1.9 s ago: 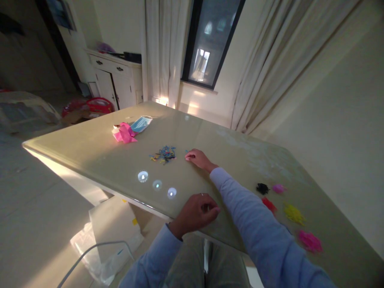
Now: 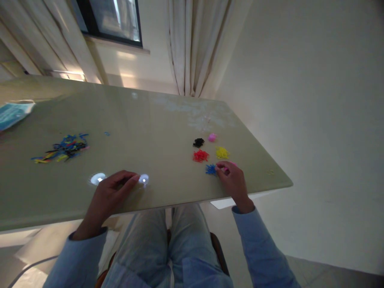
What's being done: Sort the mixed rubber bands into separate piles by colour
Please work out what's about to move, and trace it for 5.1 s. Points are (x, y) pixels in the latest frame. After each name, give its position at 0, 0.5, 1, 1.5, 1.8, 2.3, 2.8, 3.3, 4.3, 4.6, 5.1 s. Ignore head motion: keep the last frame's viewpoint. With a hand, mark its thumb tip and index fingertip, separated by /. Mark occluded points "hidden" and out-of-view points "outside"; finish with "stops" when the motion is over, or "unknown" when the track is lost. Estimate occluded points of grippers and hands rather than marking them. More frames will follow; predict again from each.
black rubber band: hidden hidden hidden hidden hidden hidden hidden (60, 167) (195, 139) (194, 141) (192, 144)
left hand: (140, 177)/(138, 180) (139, 177)/(138, 180) (118, 171)/(121, 167) (58, 164)/(59, 161) (67, 160)/(64, 160) (61, 161)/(66, 161) (55, 159)/(63, 161) (55, 166)/(55, 177) (193, 138)/(194, 141) (192, 141)/(193, 145) (185, 146)/(188, 147)
right hand: (217, 167)/(216, 165) (206, 174)/(204, 173) (175, 175)/(175, 174) (175, 177)/(178, 176) (175, 177)/(178, 177) (175, 177)/(178, 177) (175, 178)/(178, 178) (175, 177)/(177, 178) (177, 179)/(172, 180) stops

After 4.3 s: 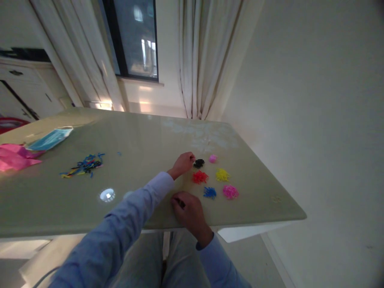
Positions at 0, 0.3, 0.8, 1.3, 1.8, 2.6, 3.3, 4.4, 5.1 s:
blue rubber band: hidden hidden hidden hidden hidden hidden hidden (156, 180) (213, 186)
left hand: (194, 159)/(195, 161) (193, 161)/(194, 165) (186, 166)/(189, 167) (192, 166)/(194, 168) (171, 166)/(172, 167) (122, 199)/(120, 206) (121, 199)/(117, 207) (115, 195)/(113, 204) (117, 196)/(114, 202)
right hand: (174, 200)/(170, 201) (173, 200)/(169, 202) (173, 200)/(170, 201) (174, 200)/(171, 200) (174, 199)/(172, 200) (103, 183)/(103, 173) (93, 177)/(94, 176) (159, 183)/(162, 182) (216, 189)/(217, 189)

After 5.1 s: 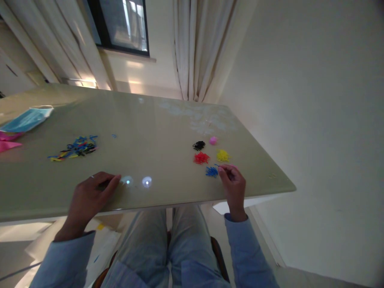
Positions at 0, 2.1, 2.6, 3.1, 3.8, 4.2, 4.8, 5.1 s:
black rubber band: hidden hidden hidden (89, 149) (168, 155) (197, 144) hidden hidden
left hand: (119, 177)/(117, 183) (91, 155)/(93, 150) (88, 151)/(94, 153) (83, 150)/(89, 152) (166, 157)/(163, 165) (196, 143)/(193, 149) (195, 142)/(195, 145) (188, 151)/(187, 150)

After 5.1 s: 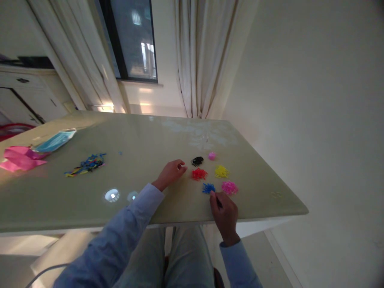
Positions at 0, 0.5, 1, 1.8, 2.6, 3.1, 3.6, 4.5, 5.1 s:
blue rubber band: (121, 153) (121, 153) (121, 153) hidden (153, 161) (181, 174) (218, 190) (212, 188) hidden
left hand: (185, 167)/(185, 166) (137, 188)/(140, 184) (139, 189)/(143, 190) (137, 188)/(143, 187) (133, 186)/(138, 186) (135, 187)/(137, 187) (135, 189)/(136, 188) (136, 188)/(136, 187) (134, 184)/(138, 186)
right hand: (213, 193)/(213, 204) (210, 189)/(210, 196) (127, 163)/(133, 152) (125, 153)/(123, 156) (152, 162)/(155, 162) (181, 176)/(183, 175) (218, 188)/(218, 190) (213, 190)/(211, 188) (168, 188)/(165, 189)

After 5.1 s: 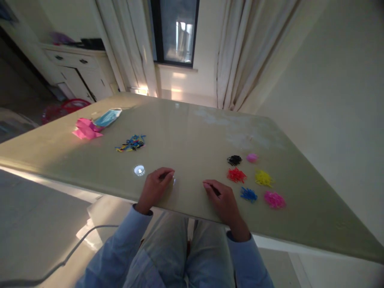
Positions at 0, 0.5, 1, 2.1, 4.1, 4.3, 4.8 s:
left hand: (173, 172)/(175, 174) (120, 153)/(120, 149) (120, 149)/(121, 152) (194, 174)/(200, 177) (263, 171)/(262, 174) (243, 167)/(242, 167) (185, 174)/(185, 175)
right hand: (206, 184)/(201, 184) (206, 185)/(204, 185) (206, 184)/(205, 185) (206, 185)/(202, 186) (203, 192)/(200, 193) (207, 188)/(203, 190) (195, 171)/(196, 164)

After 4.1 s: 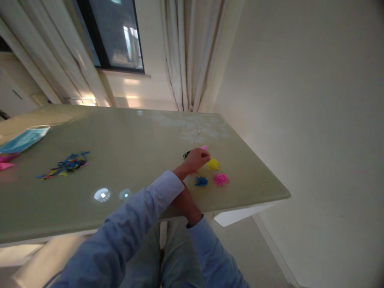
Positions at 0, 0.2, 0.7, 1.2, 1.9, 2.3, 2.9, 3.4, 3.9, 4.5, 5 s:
pink rubber band: hidden hidden hidden hidden (92, 161) (99, 161) (151, 157) (175, 161) (224, 175) (227, 175) hidden
left hand: (208, 158)/(209, 161) (189, 158)/(190, 159) (135, 181)/(137, 182) (137, 188)/(136, 193) (137, 187)/(134, 196) (141, 189)/(143, 192) (140, 188)/(143, 191) (138, 185)/(140, 185) stops
right hand: (163, 193)/(159, 195) (163, 187)/(160, 190) (145, 175)/(148, 167) (90, 168)/(92, 162) (92, 161)/(91, 164) (97, 160)/(102, 164) (149, 157)/(152, 163) (173, 162)/(177, 168) (221, 171)/(222, 177) (227, 174)/(225, 176) (173, 183)/(171, 179)

